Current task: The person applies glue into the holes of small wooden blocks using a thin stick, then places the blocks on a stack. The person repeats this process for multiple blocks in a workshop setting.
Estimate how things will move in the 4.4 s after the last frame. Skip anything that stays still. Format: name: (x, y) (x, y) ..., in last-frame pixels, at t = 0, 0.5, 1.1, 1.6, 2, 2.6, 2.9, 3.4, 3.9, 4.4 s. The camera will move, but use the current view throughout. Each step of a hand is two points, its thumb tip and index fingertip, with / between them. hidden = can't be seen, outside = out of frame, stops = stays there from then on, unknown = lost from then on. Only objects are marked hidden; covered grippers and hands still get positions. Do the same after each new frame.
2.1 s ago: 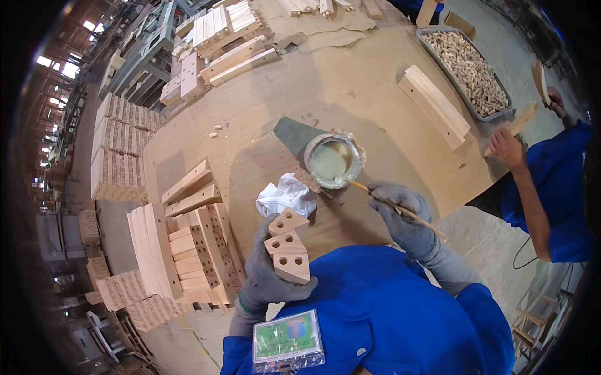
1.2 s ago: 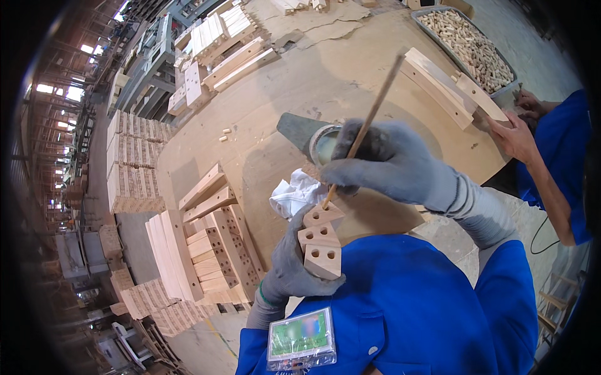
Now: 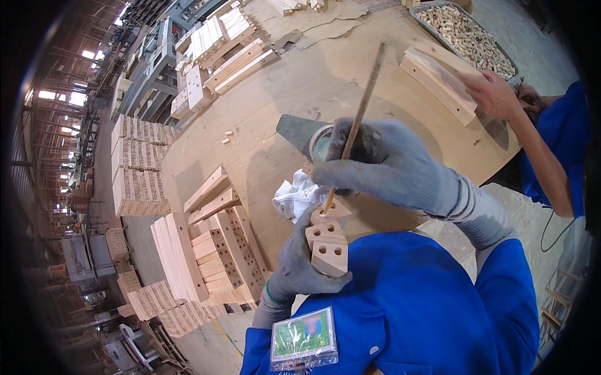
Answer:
thin wooden glue stick: (355, 128) (341, 144) (355, 124) (392, 169) (375, 168) (347, 136) (350, 135) (341, 149) (345, 135) (341, 149)
bundle of three drilled wooden blocks: (327, 239) (329, 238) (327, 230) (300, 228) (318, 225) (328, 232) (327, 231) (327, 230) (322, 225) (321, 225)
left hand: (348, 275)/(314, 205) (348, 275)/(316, 205) (348, 269)/(315, 202) (327, 265)/(289, 209) (344, 259)/(301, 202) (353, 265)/(315, 203) (351, 265)/(314, 204) (350, 261)/(309, 201) (347, 258)/(306, 198) (346, 258)/(306, 201)
right hand: (325, 178)/(329, 162) (319, 189)/(320, 180) (331, 168)/(330, 155) (369, 180)/(371, 168) (370, 177)/(371, 163) (324, 181)/(336, 177) (324, 182)/(338, 172) (319, 201)/(324, 191) (317, 182)/(325, 176) (327, 199)/(325, 184)

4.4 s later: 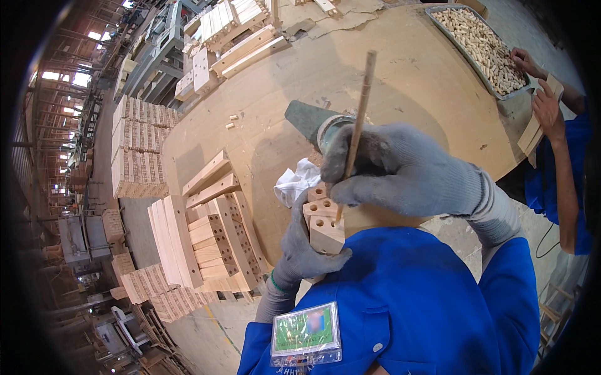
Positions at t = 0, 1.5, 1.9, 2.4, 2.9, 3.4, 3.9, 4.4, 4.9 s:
thin wooden glue stick: (355, 139) hidden hidden (414, 144) (412, 208) (398, 195) (412, 139) (396, 135) (381, 138)
bundle of three drilled wooden blocks: (324, 217) (253, 171) (230, 206) (277, 233) (294, 231) (318, 225) (329, 230) stops
left hand: (347, 252)/(310, 191) (207, 177)/(202, 137) (282, 212)/(239, 181) (306, 251)/(286, 219) (324, 255)/(277, 205) (335, 256)/(298, 198) (342, 265)/(311, 198) stops
right hand: (338, 188)/(336, 173) (241, 183)/(231, 115) (307, 230)/(271, 167) (384, 146)/(388, 136) (391, 198)/(389, 191) (374, 194)/(379, 183) (370, 169)/(372, 159) (350, 179)/(355, 171) (343, 173)/(349, 168)

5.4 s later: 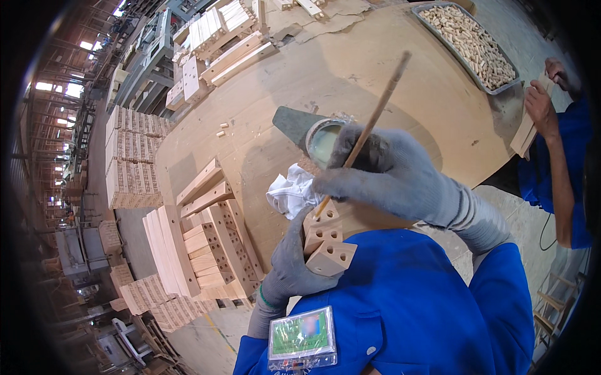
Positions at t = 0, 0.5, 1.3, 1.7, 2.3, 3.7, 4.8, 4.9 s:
thin wooden glue stick: (362, 136) (363, 150) (380, 137) (389, 191) (371, 143) (372, 146) (410, 144) (411, 140)
bundle of three drilled wooden blocks: (326, 236) (327, 237) (313, 233) (308, 232) (316, 232) (311, 226) (321, 214) (321, 214)
left hand: (339, 271)/(306, 205) (341, 271)/(309, 202) (331, 264)/(293, 205) (327, 260)/(288, 206) (333, 264)/(294, 204) (333, 255)/(292, 199) (332, 240)/(287, 192) (331, 240)/(286, 191)
right hand: (325, 181)/(334, 176) (329, 194)/(332, 184) (372, 146)/(372, 137) (360, 194)/(363, 182) (335, 181)/(341, 175) (339, 193)/(337, 175) (387, 151)/(389, 142) (388, 147)/(391, 139)

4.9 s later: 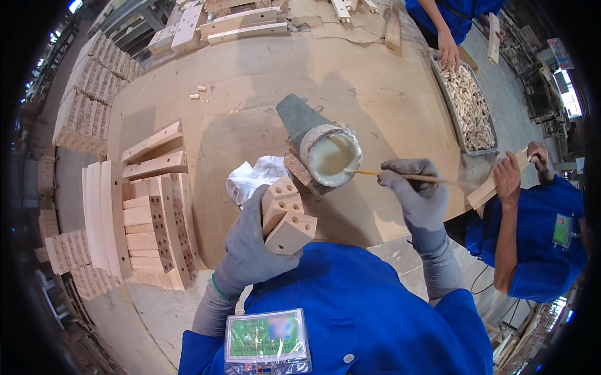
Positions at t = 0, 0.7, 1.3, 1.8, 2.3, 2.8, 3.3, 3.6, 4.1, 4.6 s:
thin wooden glue stick: (410, 176) (390, 177) (424, 179) (376, 200) (424, 129) (438, 114) (296, 176) (206, 159) (135, 148) (127, 189)
bundle of three drilled wooden blocks: (285, 217) (283, 218) (274, 219) (318, 119) (405, 122) (430, 117) (437, 121) stops
bundle of three drilled wooden blocks: (109, 219) (109, 219) (109, 219) (109, 219) (109, 219) (109, 219) (109, 219) (109, 219) (128, 224) (128, 257)
left hand: (298, 249)/(264, 185) (302, 254)/(273, 188) (293, 256)/(262, 188) (411, 155)/(374, 71) (364, 134)/(366, 93) (243, 211)/(208, 175) (195, 258)/(147, 237) (151, 289)/(123, 284) (124, 273)/(146, 257) (129, 285)/(146, 272)
right hand: (387, 175)/(391, 168) (356, 203)/(350, 188) (393, 202)/(385, 182) (341, 245)/(379, 139) (404, 138)/(425, 118) (430, 101)/(429, 90) (268, 136)/(242, 104) (124, 149)/(118, 124) (112, 158)/(117, 149) (106, 192)/(110, 172)

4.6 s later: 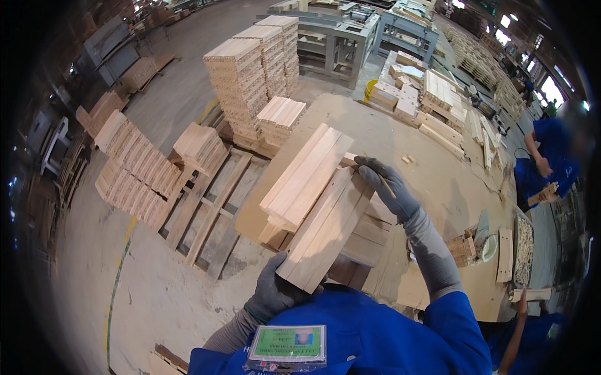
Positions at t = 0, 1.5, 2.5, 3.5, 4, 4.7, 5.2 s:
thin wooden glue stick: (385, 185) (479, 279) (487, 276) (497, 266) (515, 247) (517, 242) (513, 239)
bundle of three drilled wooden blocks: (327, 230) (460, 273) (442, 253) (459, 267) (461, 273) stops
left hand: (281, 252)/(316, 253) (445, 289)/(443, 246) (435, 280)/(445, 239) (451, 289)/(457, 240) (449, 294)/(463, 244) (450, 296)/(461, 246) (446, 296)/(458, 246)
right hand: (365, 168)/(361, 157) (463, 290)/(486, 247) (481, 272)/(487, 268) (495, 267)/(499, 265) (503, 254)/(503, 249) (507, 244)/(507, 243) (501, 245)/(501, 244)

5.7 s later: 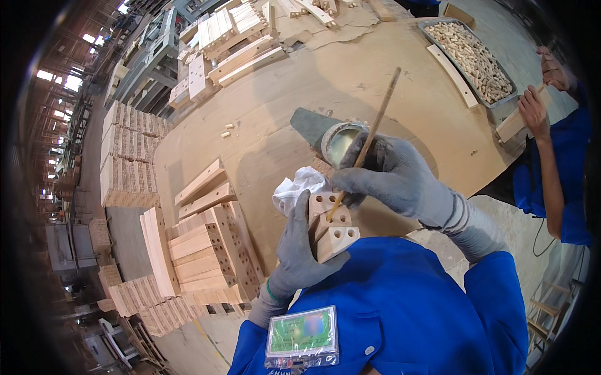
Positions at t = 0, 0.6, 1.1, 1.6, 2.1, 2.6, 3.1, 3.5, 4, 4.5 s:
thin wooden glue stick: (366, 145) (368, 142) (401, 156) (385, 179) (387, 141) (393, 136) (379, 149) (393, 143) (386, 151) (427, 153)
bundle of three drilled wooden blocks: (331, 227) (329, 225) (320, 223) (320, 219) (325, 220) (324, 220) (324, 220) (321, 220) (319, 220) (309, 214)
left hand: (344, 255)/(303, 194) (342, 253)/(303, 193) (336, 250)/(293, 192) (334, 246)/(294, 190) (340, 247)/(298, 187) (339, 247)/(297, 189) (331, 244)/(300, 189) (334, 246)/(293, 189) (329, 247)/(290, 189) (326, 239)/(277, 184)
right hand: (340, 181)/(343, 169) (346, 189)/(346, 174) (385, 162)/(385, 153) (384, 183)/(388, 172) (354, 184)/(355, 175) (358, 173)/(361, 165) (345, 195)/(348, 185) (357, 177)/(361, 172) (360, 187)/(359, 178) (383, 189)/(383, 166)

